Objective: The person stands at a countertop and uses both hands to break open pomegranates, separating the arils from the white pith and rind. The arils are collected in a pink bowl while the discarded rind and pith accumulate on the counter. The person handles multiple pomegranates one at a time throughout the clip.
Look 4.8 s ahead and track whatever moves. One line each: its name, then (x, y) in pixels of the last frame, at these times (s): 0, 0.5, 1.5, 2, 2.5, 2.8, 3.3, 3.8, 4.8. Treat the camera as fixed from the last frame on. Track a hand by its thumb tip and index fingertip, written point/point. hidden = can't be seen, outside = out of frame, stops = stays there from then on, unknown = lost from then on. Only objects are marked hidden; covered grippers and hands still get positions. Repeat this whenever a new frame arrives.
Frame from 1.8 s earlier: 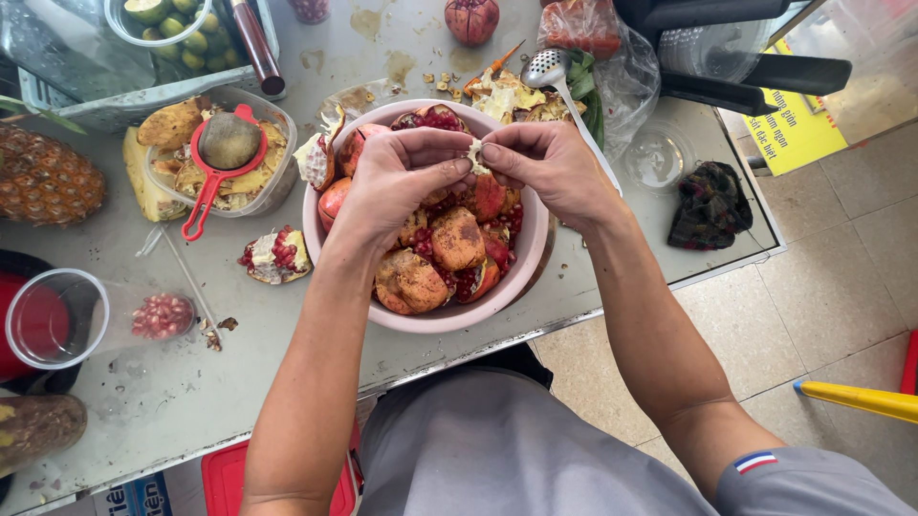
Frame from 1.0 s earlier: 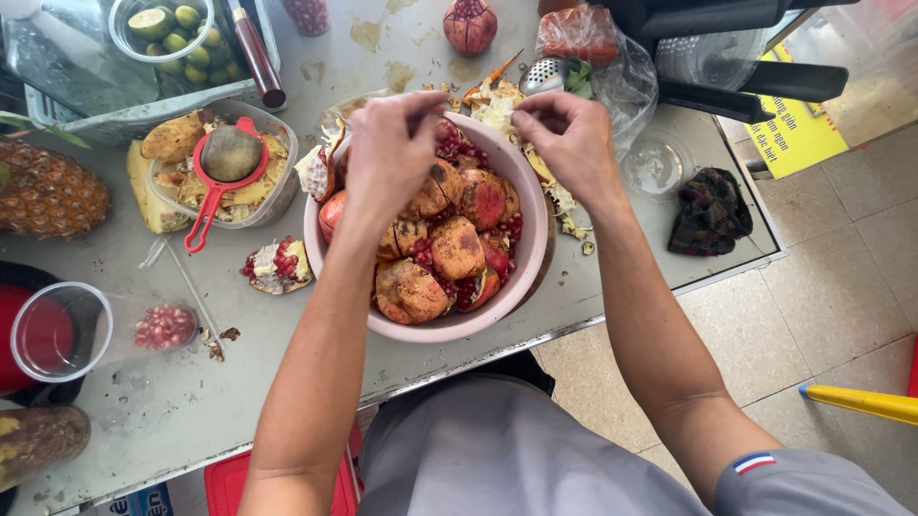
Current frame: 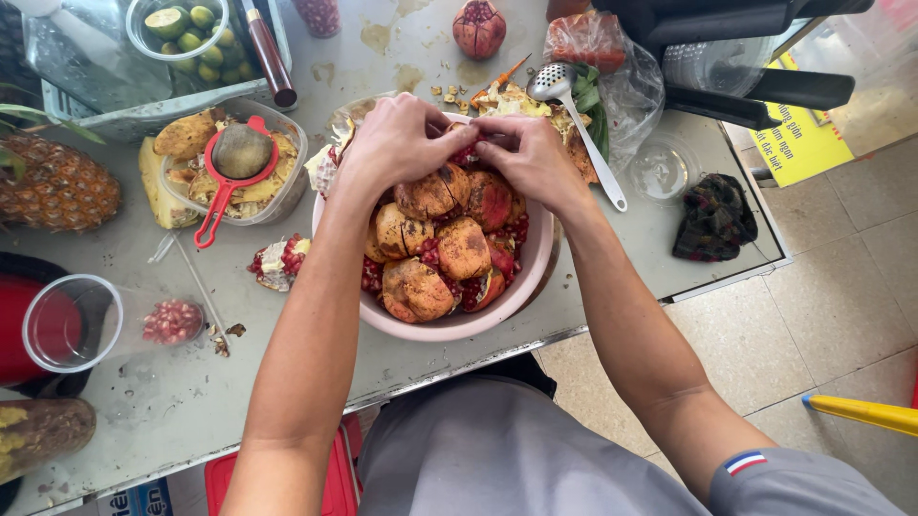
left hand: (462, 135)/(445, 129) (479, 183)/(465, 138) (448, 120)/(453, 118) (457, 124)/(458, 117) (436, 120)/(454, 117) (450, 111)/(465, 123) (453, 128)/(463, 117) (465, 125)/(457, 125) (474, 127)/(470, 135)
right hand: (476, 144)/(472, 119) (490, 133)/(478, 132) (478, 152)/(472, 138) (484, 163)/(485, 128) (534, 140)/(524, 126) (501, 122)/(485, 138) (508, 130)/(497, 135) (480, 151)/(479, 123) (504, 154)/(499, 136)

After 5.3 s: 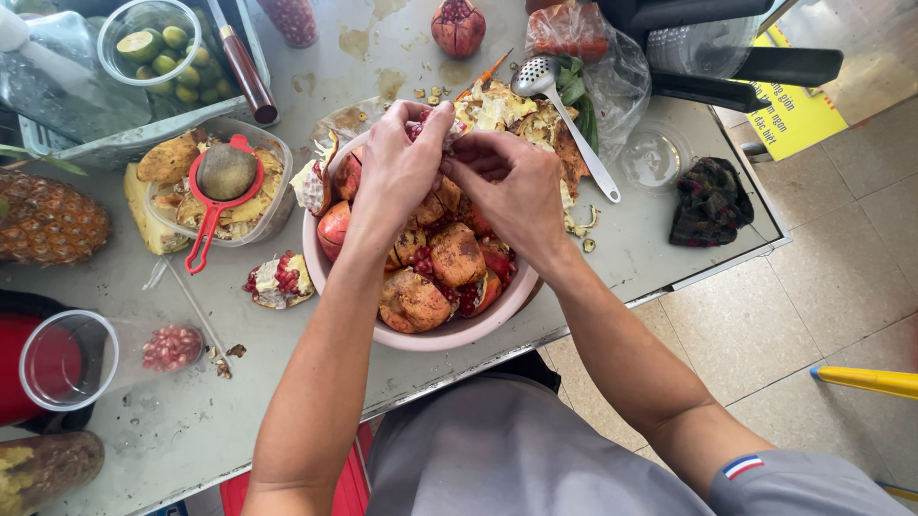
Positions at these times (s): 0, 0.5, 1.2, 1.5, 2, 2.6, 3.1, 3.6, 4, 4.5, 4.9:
pomegranate chunk with red arils: (435, 136) (435, 130) (451, 137) (458, 143) (458, 130) (454, 148) (441, 162) (437, 175) (439, 166) (456, 147) (452, 153)
yellow strip of pomegranate rind: hidden hidden hidden (477, 114) (485, 112) (486, 127) (473, 136) (457, 147) (462, 153) (543, 116) hidden
left hand: (445, 106)/(438, 123) (449, 107)/(437, 117) (447, 104)/(449, 120) (459, 117)/(453, 125) (469, 119)/(474, 117) (442, 135)/(463, 122) (471, 152)/(475, 151) (450, 150)/(460, 145) (466, 151)/(471, 143) (464, 89)/(484, 122) (429, 88)/(471, 131)
right hand: (446, 163)/(456, 142) (457, 156)/(462, 140) (478, 133)/(466, 134) (487, 125)/(467, 131) (496, 111)/(476, 120) (518, 109)/(499, 124) (497, 122)/(497, 110) (482, 157)/(477, 134) (493, 141)/(479, 138) (567, 105)/(562, 97) (499, 159)/(494, 129)

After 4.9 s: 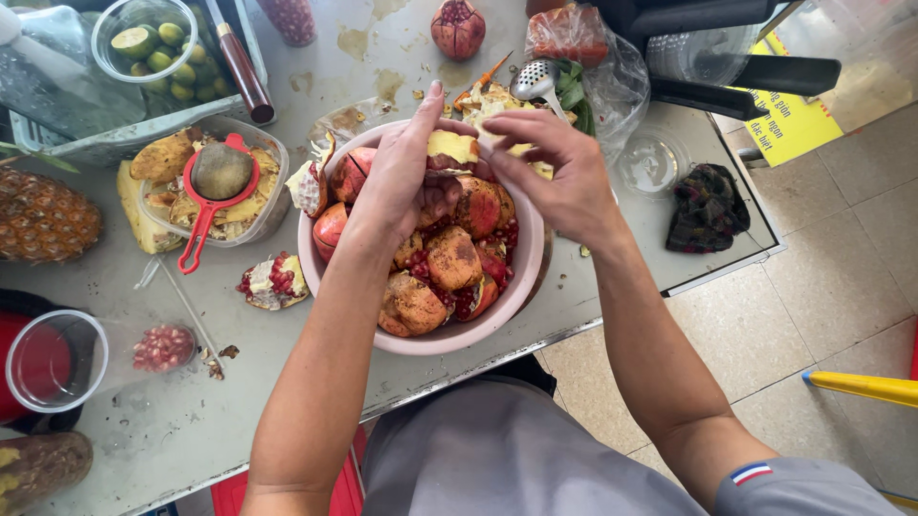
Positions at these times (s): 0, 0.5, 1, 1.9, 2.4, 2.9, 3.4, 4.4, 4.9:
pomegranate chunk with red arils: (450, 153) (455, 160) (441, 135) (450, 172) (454, 183) stops
left hand: (428, 88)/(469, 131) (439, 107)/(470, 145) (402, 89)/(450, 127) (474, 192)/(466, 146) (472, 211)/(474, 175) (474, 213)/(478, 184) (468, 208)/(466, 171) (466, 218)/(462, 186) (456, 216)/(445, 172)
right hand: (498, 160)/(493, 130) (475, 153)/(477, 131) (483, 177)/(487, 166) (467, 185)/(460, 155) (488, 161)/(467, 163) (480, 170)/(467, 167) (517, 123)/(515, 102) (456, 181)/(449, 175) (470, 170)/(456, 166)

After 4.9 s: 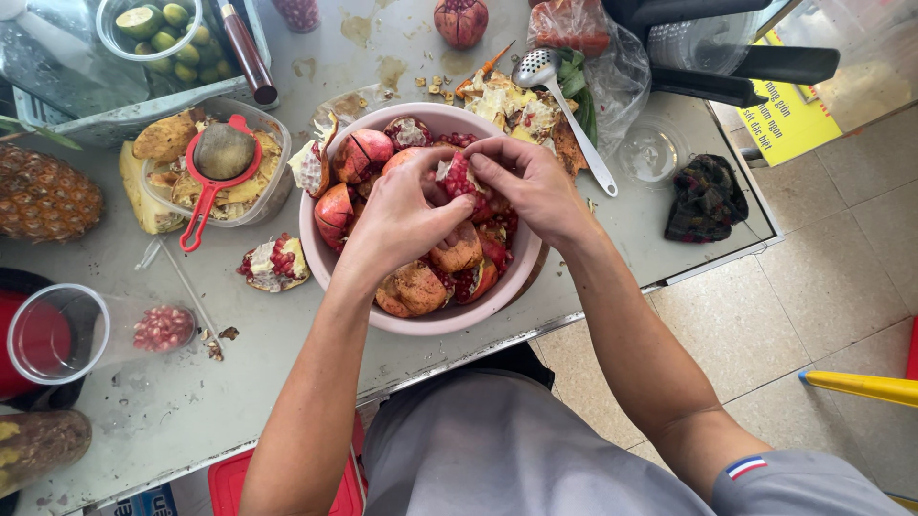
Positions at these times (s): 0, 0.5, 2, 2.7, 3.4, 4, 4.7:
pomegranate chunk with red arils: (458, 176) (458, 183) (443, 159) (448, 166) (457, 174) (458, 184) (451, 185)
left hand: (464, 205)/(453, 161) (488, 204)/(455, 164) (458, 183)/(442, 133) (446, 178)/(436, 135) (455, 176)/(444, 141) (449, 186)/(444, 156) (436, 180)/(453, 150)
right hand: (477, 160)/(464, 156) (481, 168)/(471, 161) (468, 168)/(458, 140) (492, 151)/(484, 129) (475, 152)/(460, 139) (479, 148)/(467, 127) (482, 144)/(477, 132)

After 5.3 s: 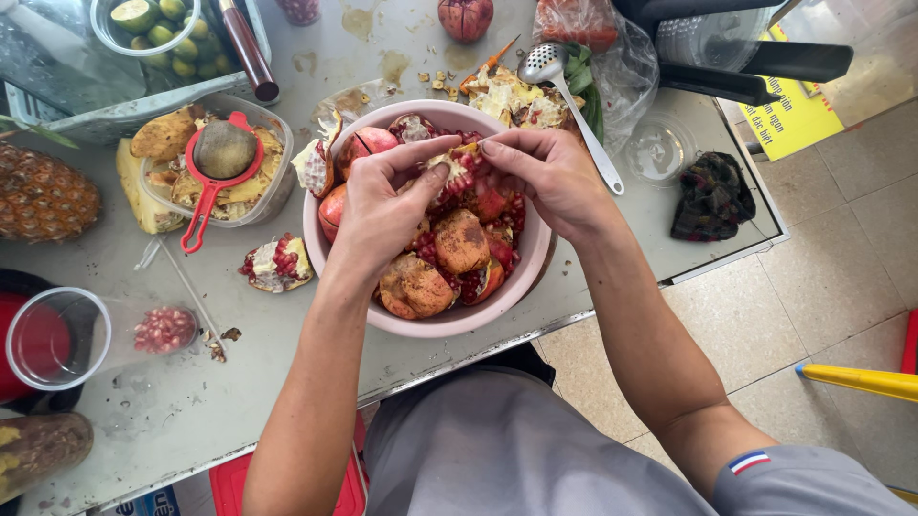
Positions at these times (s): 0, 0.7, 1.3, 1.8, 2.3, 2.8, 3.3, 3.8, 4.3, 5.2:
pomegranate chunk with red arils: (456, 171) (457, 167) (452, 163) (456, 152) (453, 151) (451, 145) (436, 134) (461, 138) (455, 151) (444, 138)
left hand: (448, 171)/(459, 139) (453, 162)/(462, 134) (438, 164)/(438, 124) (464, 174)/(456, 122) (459, 175)/(451, 118) (458, 164)/(452, 107) (433, 134)/(436, 118) (456, 147)/(453, 128) (455, 162)/(455, 144) (447, 152)/(447, 135)
right hand: (495, 148)/(481, 150) (488, 149)/(474, 141) (490, 140)/(478, 125) (482, 143)/(469, 140) (479, 149)/(469, 141) (473, 160)/(467, 136) (482, 155)/(476, 132) (483, 136)/(477, 115) (473, 141)/(464, 130) (469, 153)/(460, 134)

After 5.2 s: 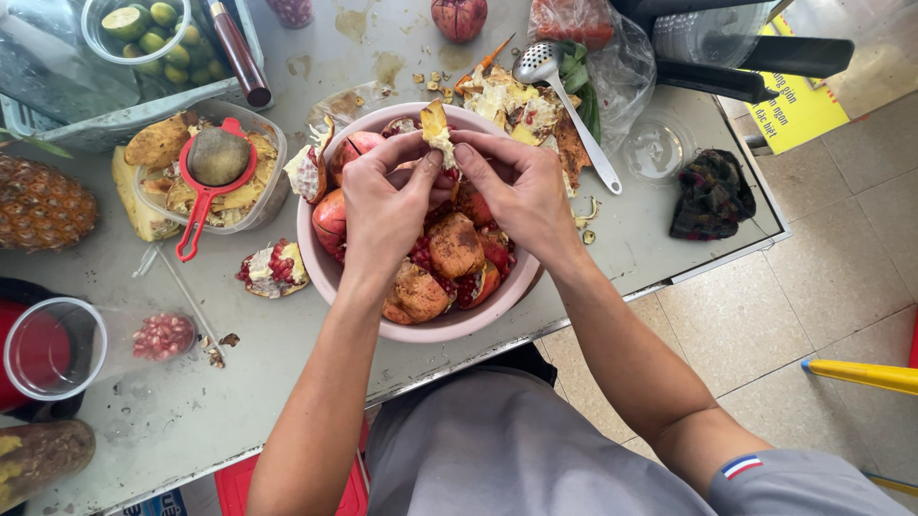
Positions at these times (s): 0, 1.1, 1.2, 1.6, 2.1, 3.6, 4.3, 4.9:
pomegranate chunk with red arils: (438, 139) (442, 146) (438, 144) (433, 142) (435, 149) (451, 157) (449, 152) (443, 150)
left hand: (440, 153)/(440, 135) (430, 158)/(429, 134) (427, 156)/(424, 130) (421, 157)/(418, 133) (449, 163)/(442, 135) (438, 159)/(434, 128) (446, 158)/(437, 123) (438, 155)/(430, 121)
right hand: (462, 154)/(453, 135) (478, 138)/(464, 125) (480, 140)/(468, 124) (498, 129)/(490, 109) (455, 156)/(455, 127) (479, 139)/(469, 136) (469, 147)/(462, 134) (466, 156)/(459, 141)

